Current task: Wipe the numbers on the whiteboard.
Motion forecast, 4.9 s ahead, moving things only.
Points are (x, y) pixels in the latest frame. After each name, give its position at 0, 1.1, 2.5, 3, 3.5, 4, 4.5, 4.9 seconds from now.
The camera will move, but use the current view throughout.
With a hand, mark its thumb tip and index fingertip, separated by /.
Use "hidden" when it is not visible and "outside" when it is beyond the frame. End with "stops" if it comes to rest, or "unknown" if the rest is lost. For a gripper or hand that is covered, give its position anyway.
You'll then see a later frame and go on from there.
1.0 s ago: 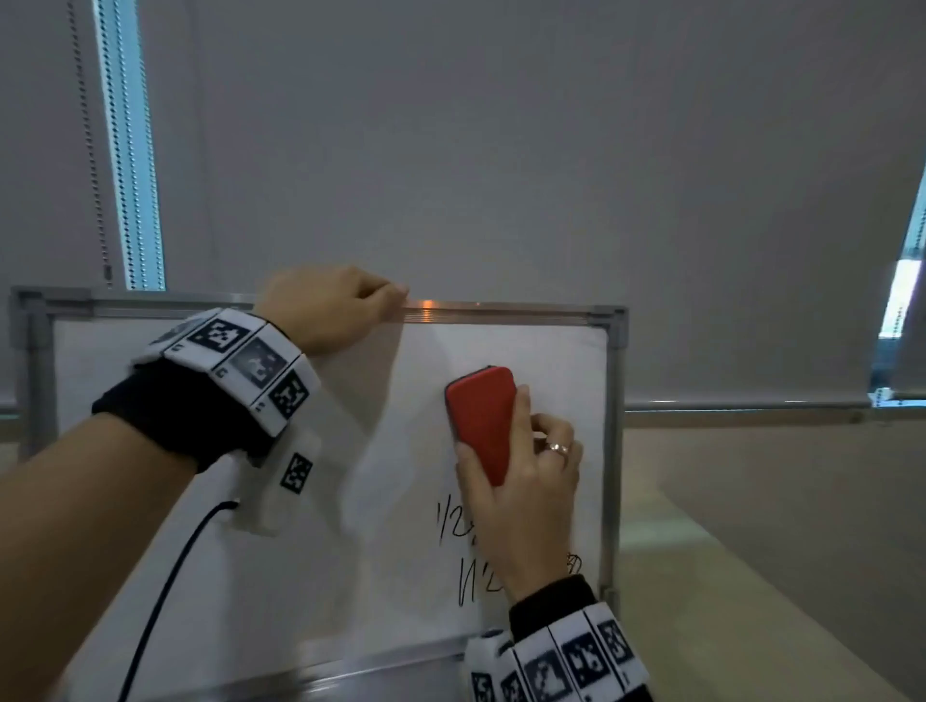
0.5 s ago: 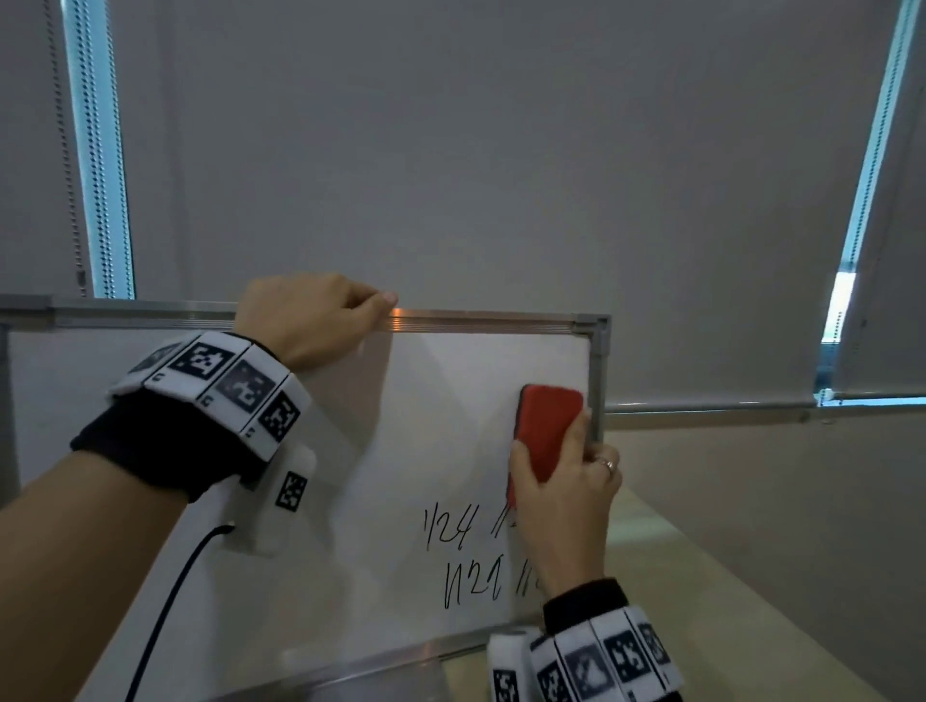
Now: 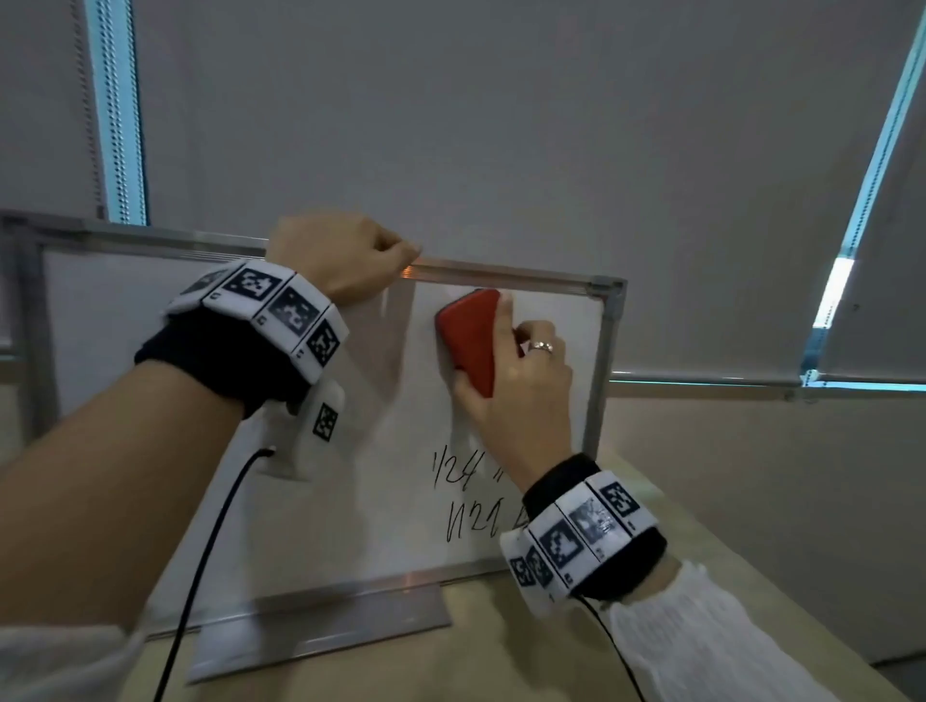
red whiteboard eraser: (477, 340) (511, 406) (484, 403) (461, 424) (508, 417) (522, 413) (528, 495) (520, 499)
small aluminum-framed whiteboard: (326, 423) (339, 419) (348, 414) (351, 415) (344, 408) (347, 414) (340, 408) (332, 406)
left hand: (416, 240)/(405, 258) (414, 238)/(400, 255) (417, 234)/(397, 252) (415, 237)/(399, 254) (412, 238)/(398, 257) (415, 235)/(398, 255) (411, 233)/(394, 258) (407, 233)/(386, 259)
right hand: (454, 361)/(505, 300) (516, 433)/(509, 365) (505, 420)/(461, 374) (479, 426)/(422, 416) (517, 418)/(468, 419) (549, 416)/(495, 390) (543, 499)/(500, 470) (542, 565)/(535, 486)

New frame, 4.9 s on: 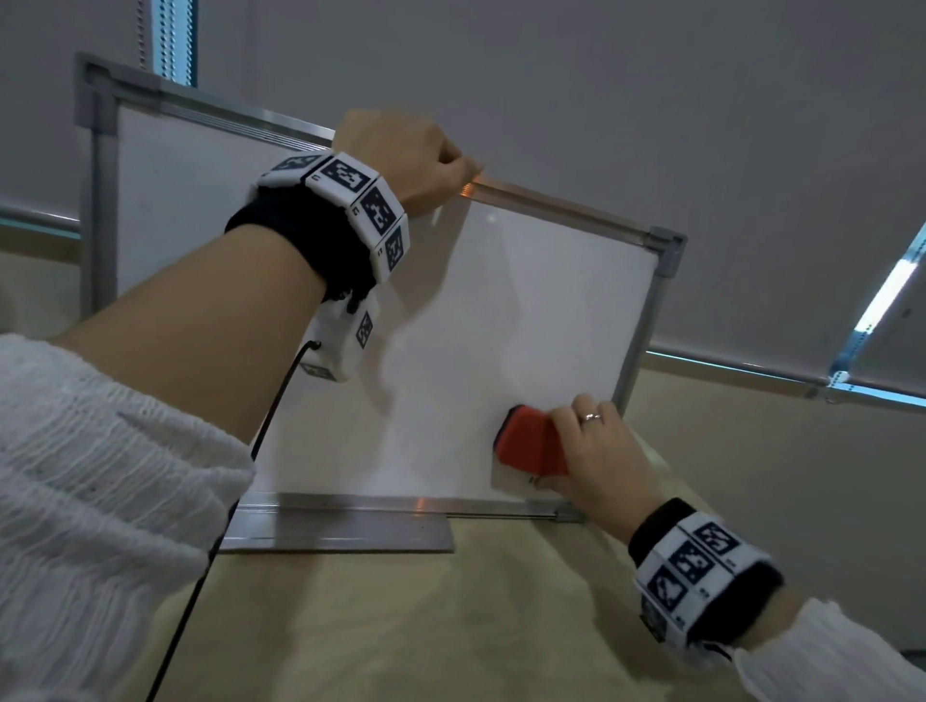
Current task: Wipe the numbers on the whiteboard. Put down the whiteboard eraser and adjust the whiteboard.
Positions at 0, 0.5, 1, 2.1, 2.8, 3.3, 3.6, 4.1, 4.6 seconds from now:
red whiteboard eraser: (541, 443) (576, 425) (562, 463) (566, 463) (335, 517) (353, 521) (344, 536) (359, 470) (368, 392)
small aluminum-framed whiteboard: (372, 321) (374, 321) (376, 321) (373, 323) (401, 339) (417, 343) (412, 346) (422, 325) (420, 288)
left hand: (477, 147)/(446, 176) (479, 147)/(449, 175) (482, 146)/(456, 173) (481, 148)/(467, 174) (296, 92)/(281, 147) (210, 69)/(230, 119) (69, 87)/(100, 130) unknown
right hand: (551, 508)/(558, 433) (536, 431)/(601, 412) (528, 467)/(586, 444) (539, 470)/(588, 440) (354, 544)/(351, 517) (549, 345)/(560, 340) (630, 403)/(600, 402) (611, 352)/(602, 337) (565, 302)/(570, 308)

